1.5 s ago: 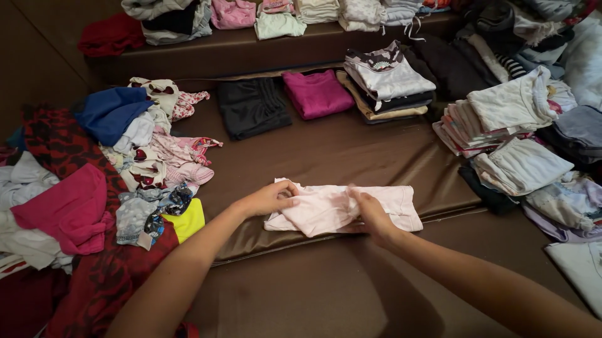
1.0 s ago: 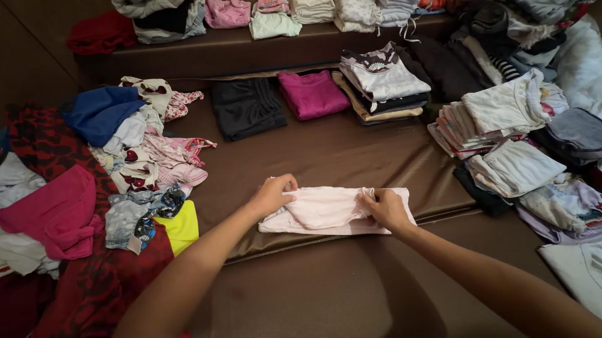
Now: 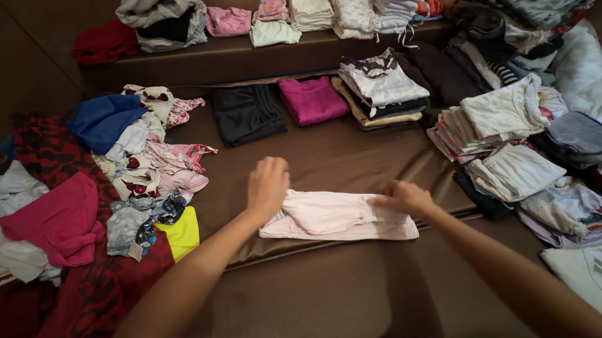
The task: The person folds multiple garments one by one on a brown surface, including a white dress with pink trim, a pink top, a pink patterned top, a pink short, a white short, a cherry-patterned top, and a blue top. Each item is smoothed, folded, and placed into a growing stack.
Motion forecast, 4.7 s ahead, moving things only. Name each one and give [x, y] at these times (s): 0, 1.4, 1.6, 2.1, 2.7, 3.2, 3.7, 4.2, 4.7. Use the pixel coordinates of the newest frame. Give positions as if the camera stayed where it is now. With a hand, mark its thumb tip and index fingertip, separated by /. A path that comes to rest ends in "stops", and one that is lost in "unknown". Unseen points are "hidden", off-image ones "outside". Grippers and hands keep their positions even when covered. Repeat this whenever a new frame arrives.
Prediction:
pale pink top: [339, 215] [299, 214] [294, 214] [289, 221] [385, 218] [494, 235] outside outside outside
left hand: [287, 177]/[286, 171] [295, 205]/[297, 194] [287, 204]/[289, 193] [275, 211]/[259, 193] [352, 193]/[357, 193] [380, 204]/[385, 198] [454, 191]/[447, 184] [506, 114]/[486, 103] [483, 99]/[472, 86]
right hand: [371, 205]/[389, 197] [344, 187]/[346, 193] [331, 196]/[332, 199] [319, 200]/[326, 195] [356, 256]/[347, 223] [406, 205]/[400, 208] [477, 174]/[462, 173] [558, 107]/[563, 106] [526, 103]/[560, 83]

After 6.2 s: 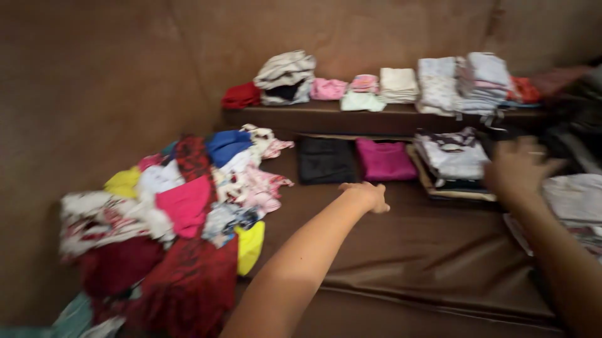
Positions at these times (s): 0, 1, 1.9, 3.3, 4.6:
pink patterned strappy top: [263, 183] [279, 178] [326, 200] [436, 218] [347, 197]
left hand: [387, 209]/[378, 188] [267, 209]/[269, 210] [309, 174]/[304, 161] [431, 179]/[417, 170] [339, 169]/[339, 142]
right hand: [486, 168]/[509, 146] [304, 195]/[299, 182] [348, 103]/[346, 98] [452, 164]/[443, 164] [366, 142]/[361, 136]

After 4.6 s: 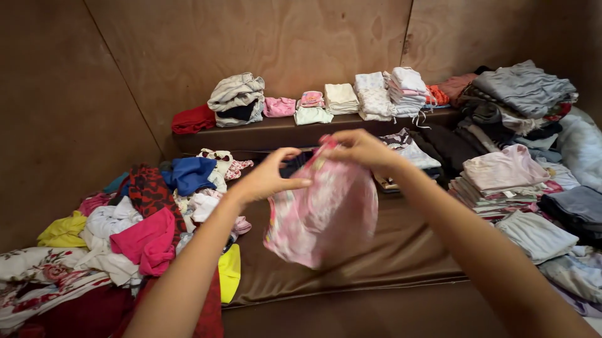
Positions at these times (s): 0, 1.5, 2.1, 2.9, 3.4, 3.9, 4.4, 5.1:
pink patterned strappy top: [322, 207] [331, 236] [334, 243] [334, 232] [335, 229] [335, 229] [339, 232] [339, 239]
left hand: [305, 183]/[299, 158] [304, 283]/[309, 267] [308, 297]/[309, 286] [301, 243]/[297, 239] [302, 240]/[296, 236] [297, 213]/[292, 207] [308, 212]/[302, 206] [300, 250]/[307, 247]
right hand: [326, 154]/[320, 150] [397, 276]/[378, 260] [407, 273]/[398, 266] [372, 224]/[376, 220] [371, 227]/[376, 222] [360, 198]/[360, 191] [359, 202]/[361, 195] [383, 235]/[377, 231]

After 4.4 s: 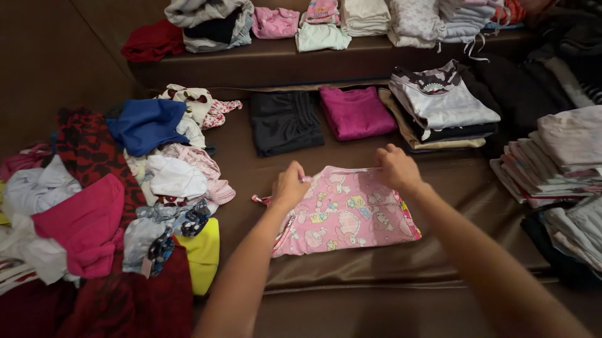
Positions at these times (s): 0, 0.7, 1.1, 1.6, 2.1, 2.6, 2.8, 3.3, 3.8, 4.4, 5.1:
pink patterned strappy top: [346, 210] [347, 226] [346, 224] [343, 223] [345, 222] [340, 219] [340, 220] [351, 221] [343, 222] [313, 225] [329, 219]
left hand: [308, 183]/[301, 174] [294, 238]/[305, 234] [284, 211]/[293, 204] [275, 220]/[278, 216] [278, 247]/[264, 238] [277, 248]/[278, 236] [278, 251]/[277, 240] [302, 253]/[295, 214] [337, 265]/[339, 234] [287, 220]/[284, 212] [317, 195]/[341, 204]
right hand: [376, 172]/[380, 163] [406, 225]/[399, 219] [394, 199]/[403, 190] [386, 210]/[398, 199] [393, 204]/[404, 199] [394, 197]/[408, 193] [396, 199]/[409, 194] [402, 196]/[409, 199] [376, 182]/[376, 184] [326, 201]/[338, 189] [337, 253]/[338, 232]

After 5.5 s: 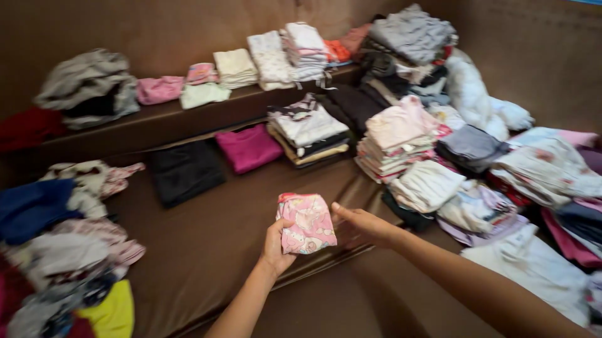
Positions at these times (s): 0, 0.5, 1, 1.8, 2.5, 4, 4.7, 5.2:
pink patterned strappy top: [306, 223] [346, 184] [393, 180] outside outside outside outside hidden
white and navy printed garment: hidden hidden hidden outside outside outside outside [495, 174]
left hand: [291, 222]/[305, 213] [339, 189]/[335, 175] [380, 182]/[376, 165] outside outside outside outside [469, 156]/[470, 131]
right hand: [336, 208]/[333, 226] [354, 178]/[349, 172] [398, 163]/[391, 178] outside outside outside outside [501, 153]/[475, 151]

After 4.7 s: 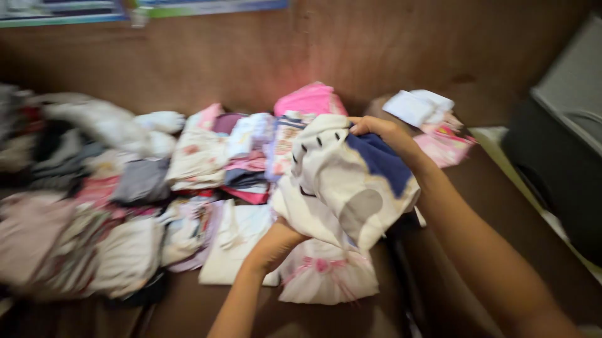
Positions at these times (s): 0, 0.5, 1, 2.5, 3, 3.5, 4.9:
white and navy printed garment: [346, 183] [57, 281] hidden hidden hidden hidden hidden
left hand: [323, 233]/[324, 210] [43, 264]/[35, 227] unknown
right hand: [358, 129]/[341, 131] [103, 212]/[94, 218] outside unknown

